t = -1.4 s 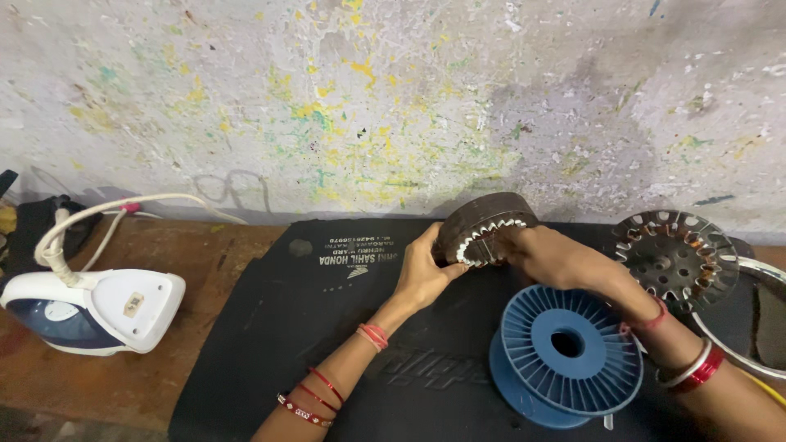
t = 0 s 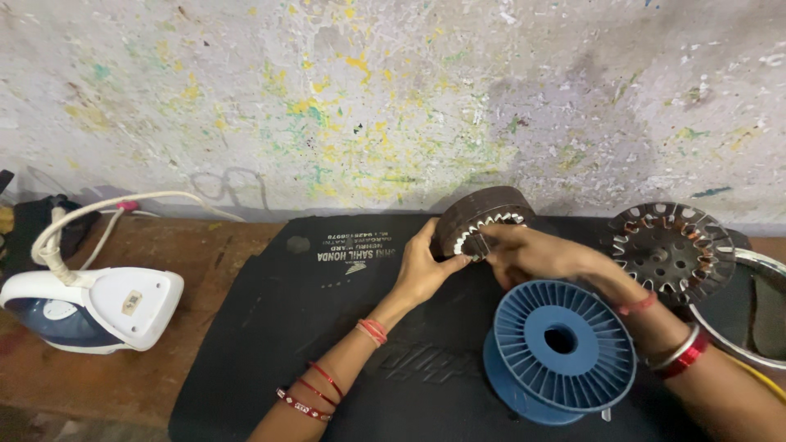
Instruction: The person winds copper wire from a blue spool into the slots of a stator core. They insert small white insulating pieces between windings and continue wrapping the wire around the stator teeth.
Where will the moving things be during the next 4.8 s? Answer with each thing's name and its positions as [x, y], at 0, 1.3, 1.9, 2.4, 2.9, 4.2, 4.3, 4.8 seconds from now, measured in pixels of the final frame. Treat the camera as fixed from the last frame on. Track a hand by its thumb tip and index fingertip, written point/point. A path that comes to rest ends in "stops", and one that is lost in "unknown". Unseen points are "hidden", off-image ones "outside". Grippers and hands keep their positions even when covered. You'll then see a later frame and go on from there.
right hand: [505, 259]/[473, 231] [537, 275]/[522, 271] [497, 273]/[464, 257] [490, 258]/[484, 244] [502, 253]/[483, 240] [497, 266]/[491, 262] [502, 257]/[498, 259] [518, 249]/[510, 234]

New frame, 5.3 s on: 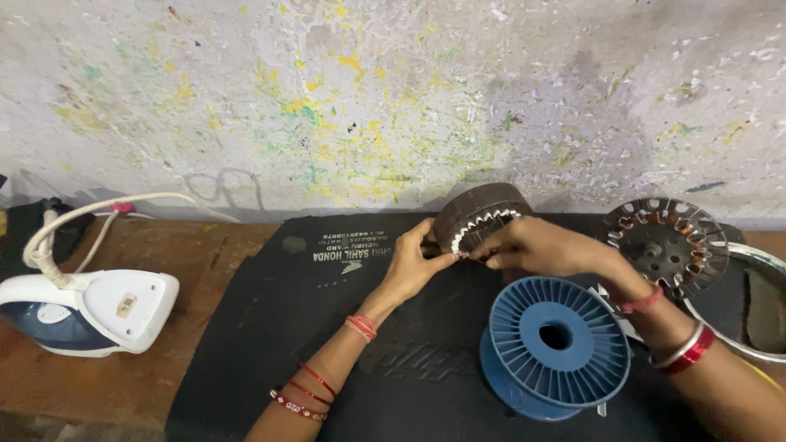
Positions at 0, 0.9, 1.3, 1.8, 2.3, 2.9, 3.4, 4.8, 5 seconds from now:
left hand: [456, 256]/[452, 227] [452, 254]/[452, 224] [457, 257]/[450, 226] [460, 256]/[450, 228] [462, 257]/[452, 228] [462, 257]/[450, 224] [464, 257]/[452, 226] [428, 215]/[447, 212] [444, 223]/[454, 225]
right hand: [493, 265]/[473, 256] [465, 259]/[473, 245] [475, 250]/[473, 244] [469, 249]/[479, 234] [489, 235]/[488, 236] [488, 237]/[480, 238] [490, 232]/[484, 236] [487, 233]/[493, 233] [487, 231]/[492, 229]

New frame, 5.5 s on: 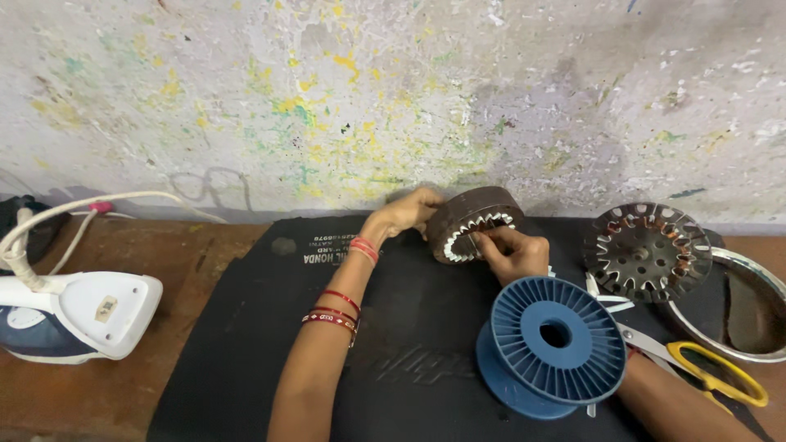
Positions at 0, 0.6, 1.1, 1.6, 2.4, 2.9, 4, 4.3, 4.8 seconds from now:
copper wire coil: hidden hidden [495, 227] [503, 239] [434, 215] [389, 210] [357, 200] [357, 200] [372, 205]
left hand: [443, 218]/[451, 219] [464, 198]/[475, 197] [421, 222]/[413, 216] [434, 256]/[431, 249] [412, 217]/[422, 222] [367, 204]/[379, 212] [341, 200]/[351, 209] [341, 201]/[350, 209] [357, 202]/[365, 211]
right hand: [478, 235]/[483, 232] [484, 235]/[481, 238] [501, 233]/[496, 251] [509, 259]/[502, 264] [493, 249]/[437, 234] [467, 289]/[451, 273] [533, 237]/[525, 225] [502, 266]/[496, 254] [530, 219]/[523, 211]

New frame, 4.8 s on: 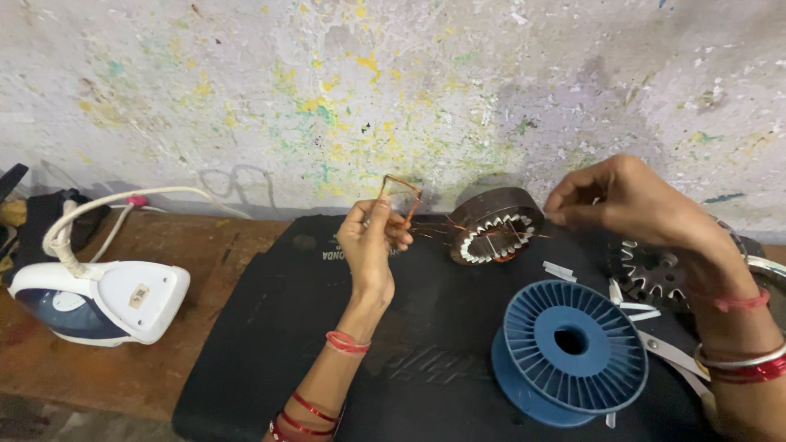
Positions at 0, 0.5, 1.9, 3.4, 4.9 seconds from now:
copper wire coil: [398, 204] [406, 203] [548, 140] hidden hidden
left hand: [383, 200]/[390, 209] [391, 204]/[390, 207] [531, 191]/[509, 123] [338, 88]/[352, 69] [253, 174]/[250, 170]
right hand: [558, 221]/[551, 212] [567, 226]/[564, 218] [557, 159]/[550, 176] [599, 214]/[614, 148] [785, 63]/[783, 81]

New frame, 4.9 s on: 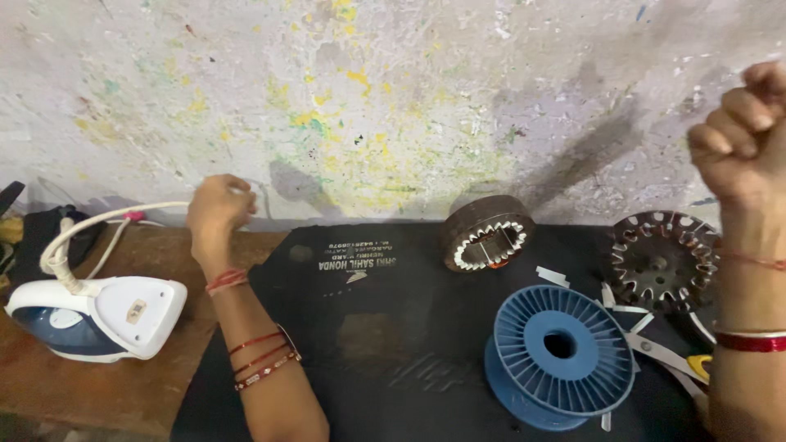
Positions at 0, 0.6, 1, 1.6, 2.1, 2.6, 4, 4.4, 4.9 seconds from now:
left hand: [249, 187]/[247, 183] [546, 239]/[538, 139] [407, 160]/[410, 156] [398, 154]/[399, 124] [304, 116]/[309, 117] [118, 161]/[126, 163] [175, 107]/[180, 104] [254, 181]/[240, 159] [536, 233]/[511, 149]
right hand: [767, 75]/[764, 92] [627, 105]/[611, 132] [721, 76]/[705, 88] [767, 78]/[751, 91] [760, 93]/[756, 95] [710, 114]/[719, 107] [635, 115]/[635, 115] [658, 145]/[660, 146] [541, 206]/[536, 199]

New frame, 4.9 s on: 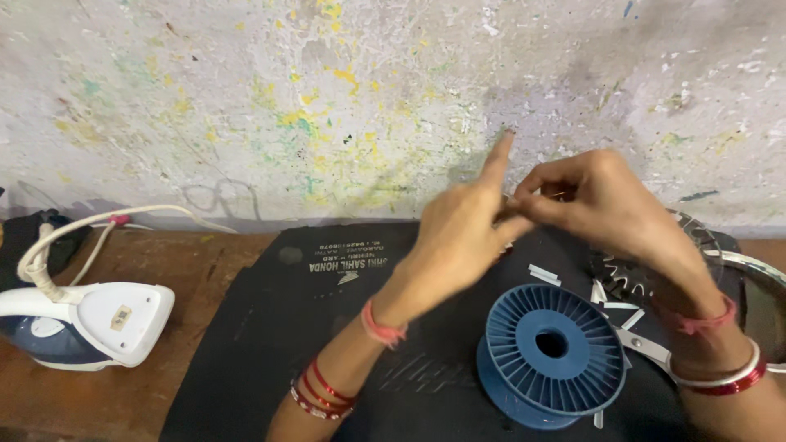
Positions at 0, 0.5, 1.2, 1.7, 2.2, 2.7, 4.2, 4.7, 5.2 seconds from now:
left hand: [521, 230]/[494, 146] [257, 128]/[266, 134] [480, 172]/[466, 107] [440, 137]/[456, 152] [449, 137]/[468, 152] [350, 116]/[369, 124] [527, 208]/[532, 196] [274, 110]/[274, 101] [219, 151]/[160, 110]
right hand: [526, 202]/[521, 195] [616, 129]/[614, 132] [540, 183]/[532, 174] [551, 171]/[543, 165] [512, 181]/[495, 142] [605, 142]/[603, 138] [613, 140]/[595, 100] [661, 103]/[659, 87] [613, 137]/[611, 135]

